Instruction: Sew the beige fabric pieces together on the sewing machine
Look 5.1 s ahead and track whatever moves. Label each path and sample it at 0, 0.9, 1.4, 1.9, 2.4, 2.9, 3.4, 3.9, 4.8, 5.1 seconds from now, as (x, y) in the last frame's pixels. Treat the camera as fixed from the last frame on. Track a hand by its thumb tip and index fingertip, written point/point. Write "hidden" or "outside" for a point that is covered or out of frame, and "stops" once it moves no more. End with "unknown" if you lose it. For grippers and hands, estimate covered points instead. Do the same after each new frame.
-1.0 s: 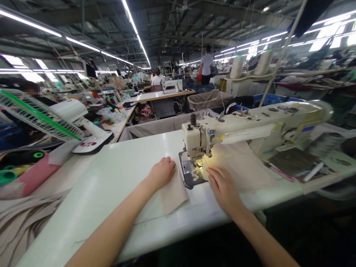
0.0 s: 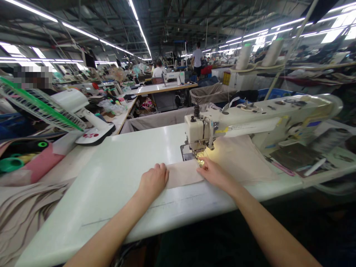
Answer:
left hand: (166, 170)/(161, 173) (165, 171)/(160, 174) (165, 171)/(160, 174) (165, 171)/(161, 174) (167, 174)/(160, 174) (166, 174)/(160, 174) (166, 174)/(160, 174) (166, 174)/(159, 174) (166, 174)/(159, 175) (174, 174)/(177, 171)
right hand: (198, 169)/(197, 159) (200, 175)/(197, 161) (196, 168)/(201, 175) (197, 171)/(200, 175) (199, 178)/(203, 177) (201, 179)/(204, 178) (203, 180)/(205, 180) (203, 180)/(205, 179) (205, 182)/(201, 186) (207, 185)/(199, 186)

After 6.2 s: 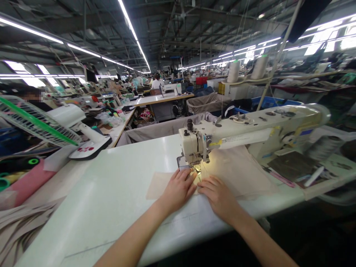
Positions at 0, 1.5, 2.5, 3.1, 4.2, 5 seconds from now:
small folded beige fabric piece: (168, 184) (172, 175) (170, 166) (170, 166) (200, 208) (192, 186)
left hand: (195, 185)/(197, 175) (194, 190)/(197, 184) (188, 177)/(191, 170) (187, 177)/(192, 171) (196, 200)/(199, 189) (189, 180)/(193, 174)
right hand: (205, 191)/(197, 193) (203, 184)/(194, 182) (205, 183)/(195, 181) (205, 183)/(195, 181) (204, 196)/(198, 193) (197, 181)/(193, 181)

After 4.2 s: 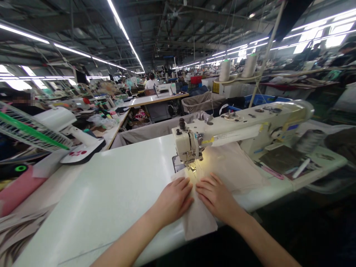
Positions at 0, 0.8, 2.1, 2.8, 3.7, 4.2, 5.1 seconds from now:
small folded beige fabric piece: (195, 206) (187, 185) (191, 209) (193, 206) (191, 194) (188, 180) (170, 159)
left hand: (191, 198)/(194, 188) (184, 179)/(188, 173) (196, 197)/(193, 179) (196, 194)/(193, 177) (195, 199)/(195, 185) (192, 185)/(191, 173) (167, 178)/(173, 169)
right hand: (199, 194)/(194, 192) (192, 180)/(188, 180) (202, 189)/(197, 184) (199, 190)/(193, 188) (197, 188)/(191, 185) (193, 177)/(190, 174) (230, 196)/(217, 191)

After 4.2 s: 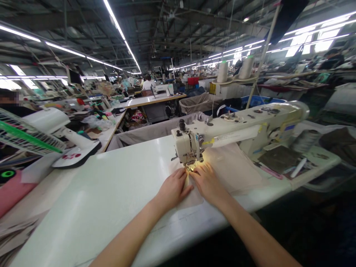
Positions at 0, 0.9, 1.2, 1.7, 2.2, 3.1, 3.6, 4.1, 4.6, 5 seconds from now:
small folded beige fabric piece: (188, 182) (169, 161) (159, 145) stops
beige fabric panel: (229, 168) (225, 168) (226, 169) (229, 169) (228, 169) (177, 208) (174, 200) (170, 198) stops
left hand: (192, 186)/(191, 175) (166, 181)/(172, 171) (186, 190)/(190, 184) (202, 188)/(210, 181) (207, 195)/(215, 180) (149, 220)/(159, 218) (153, 206)/(152, 213) (153, 205)/(151, 212) (152, 208)/(149, 215) (152, 207)/(150, 213)
right hand: (193, 179)/(189, 175) (231, 197)/(217, 192) (227, 190)/(221, 193) (226, 194)/(220, 193) (227, 185)/(224, 190) (205, 218)/(194, 212) (195, 190)/(197, 173) (189, 192)/(187, 194) (188, 190)/(185, 192) (189, 190)/(186, 192)

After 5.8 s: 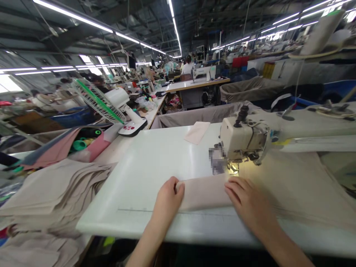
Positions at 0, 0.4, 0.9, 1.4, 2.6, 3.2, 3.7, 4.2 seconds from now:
beige fabric panel: (205, 192) (205, 192) (211, 176) (222, 168) (221, 162) (216, 150) (216, 150) (204, 179)
left hand: (181, 185)/(179, 191) (180, 184)/(179, 189) (201, 168)/(200, 166) (222, 160)/(222, 149) (230, 186)/(232, 186) (226, 170)/(229, 169) (222, 169)/(227, 164) (231, 196)/(233, 188)
right hand: (229, 187)/(225, 188) (229, 187)/(225, 188) (229, 189)/(230, 188) (230, 190)/(229, 184) (231, 188)/(228, 179) (229, 181)/(227, 174) (231, 182)/(228, 174) (238, 187)/(232, 185)

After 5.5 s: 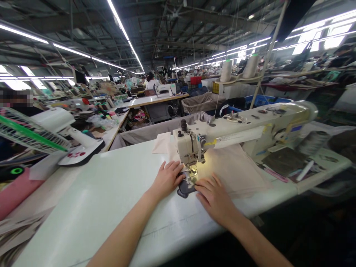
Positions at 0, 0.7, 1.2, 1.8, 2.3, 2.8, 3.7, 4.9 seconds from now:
beige fabric panel: (177, 158) (167, 165) (167, 194) (168, 192) (168, 192) (168, 182) (165, 174) (181, 193)
left hand: (183, 176)/(184, 168) (176, 177)/(179, 177) (190, 190)/(190, 179) (191, 187)/(190, 178) (191, 193)/(193, 188) (190, 188)/(192, 189) (187, 178)/(191, 174) (160, 187)/(157, 189)
right hand: (198, 193)/(194, 191) (197, 192)/(193, 190) (195, 194)/(192, 189) (194, 190)/(191, 185) (197, 193)/(192, 189) (195, 186)/(192, 184) (195, 187)/(192, 181) (207, 190)/(201, 185)

